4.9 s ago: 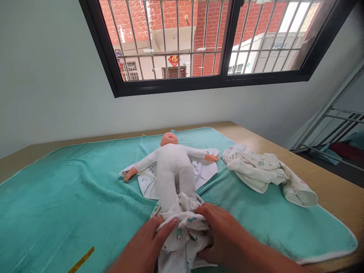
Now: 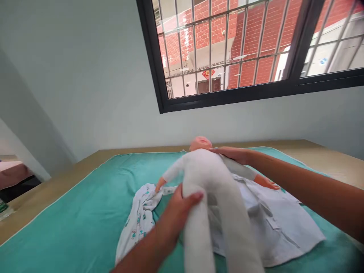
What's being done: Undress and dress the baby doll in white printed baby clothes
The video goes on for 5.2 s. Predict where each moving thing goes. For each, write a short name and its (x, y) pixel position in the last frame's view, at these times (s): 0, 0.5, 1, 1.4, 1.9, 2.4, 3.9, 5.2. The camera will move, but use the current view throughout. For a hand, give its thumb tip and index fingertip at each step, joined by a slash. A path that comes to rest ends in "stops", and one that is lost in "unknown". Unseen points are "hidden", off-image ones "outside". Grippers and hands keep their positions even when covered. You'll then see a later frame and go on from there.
baby doll with white cloth body: (206, 176) (108, 176) (119, 181) stops
white baby shirt with teal print: (273, 220) (273, 220) (273, 220) (227, 208) (136, 228) (137, 215) stops
white baby shirt with small olive print: outside outside outside outside outside (338, 222) (167, 183) (220, 212)
left hand: (202, 189)/(196, 181) (98, 182)/(102, 175) (134, 176)/(134, 169) (206, 183)/(201, 181) (152, 198)/(146, 185) (227, 207)/(217, 190) (88, 151)/(91, 153) (182, 174)/(184, 176)

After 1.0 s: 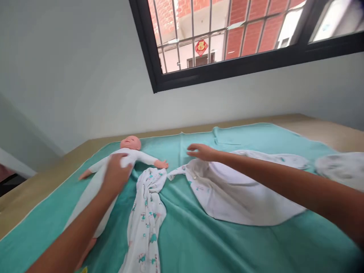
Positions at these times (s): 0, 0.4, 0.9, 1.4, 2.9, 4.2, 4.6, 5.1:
white baby shirt with teal print: (245, 190) (234, 184) (145, 211) (144, 201) stops
white baby shirt with small olive print: (341, 168) (341, 168) (341, 168) (325, 183) (171, 166) (223, 188) (205, 176) (207, 174)
left hand: (134, 162)/(133, 156) (213, 162)/(207, 161) (163, 183)/(153, 170) (239, 183)/(225, 168) (64, 127)/(72, 134) (191, 155)/(192, 156) (215, 187)/(215, 174) (237, 185)/(245, 177)
right hand: (187, 154)/(187, 152) (274, 163)/(273, 163) (172, 218)/(164, 192) outside (333, 133)/(311, 137) (349, 126)/(356, 133) (279, 162)/(281, 163) (311, 162)/(306, 162)

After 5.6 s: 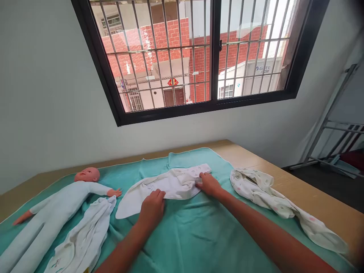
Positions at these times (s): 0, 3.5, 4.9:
baby doll with white cloth body: (60, 208) (171, 185) (175, 190)
white baby shirt with small olive print: (165, 188) (153, 199) (149, 188)
left hand: (161, 199)/(165, 198) (141, 190)/(140, 189) (137, 162)/(140, 166)
right hand: (197, 185)/(199, 180) (145, 184)/(145, 180) (150, 187)/(152, 183)

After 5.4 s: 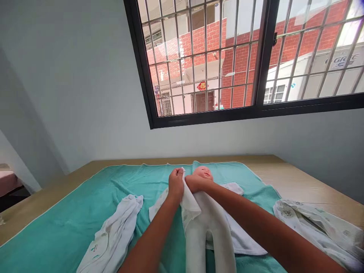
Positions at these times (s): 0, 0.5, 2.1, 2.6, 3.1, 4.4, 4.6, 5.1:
baby doll with white cloth body: (206, 210) (206, 210) (184, 199) (193, 201) (195, 207) (189, 206) stops
white baby shirt with small olive print: (188, 203) (193, 210) (241, 215) (239, 215) (220, 205) (195, 202) (187, 199) (182, 209)
left hand: (184, 169)/(187, 173) (193, 194)/(192, 188) (206, 192)/(205, 189) (223, 197)/(221, 191) (210, 184)/(209, 184) (188, 229)/(185, 209) (180, 219)/(182, 216) (193, 248)/(196, 252)

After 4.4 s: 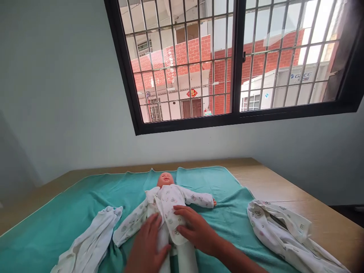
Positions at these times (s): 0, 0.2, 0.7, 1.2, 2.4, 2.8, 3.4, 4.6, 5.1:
white baby shirt with small olive print: (169, 209) (167, 205) (168, 211) (169, 211) (166, 220) (165, 208) (191, 209) stops
left hand: (163, 237)/(161, 216) (156, 228)/(158, 224) (163, 258)/(166, 262) (152, 230)/(158, 222) (164, 197)/(165, 190) (157, 235)/(160, 231) (148, 228)/(149, 218) unknown
right hand: (180, 230)/(173, 215) (166, 213)/(166, 204) (165, 186)/(165, 194) (180, 249)/(181, 254) (168, 216)/(163, 206) (179, 242)/(175, 240) outside unknown

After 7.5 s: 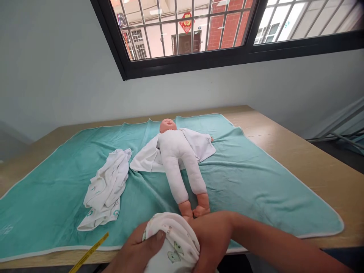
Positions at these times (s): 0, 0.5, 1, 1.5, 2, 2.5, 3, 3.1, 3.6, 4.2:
white baby pants with small olive print: (172, 244) (171, 239) (206, 221) (209, 220) (216, 215) (208, 192) (205, 189) (205, 189) (203, 181) (199, 176)
right hand: outside/(180, 262) (190, 264)/(171, 249) (215, 242)/(200, 224) (209, 220)/(206, 212) (218, 209)/(211, 196) (217, 190)/(211, 186) (217, 171)/(210, 179) (213, 173)/(213, 179) (205, 152)/(200, 163) (200, 154)/(197, 151)

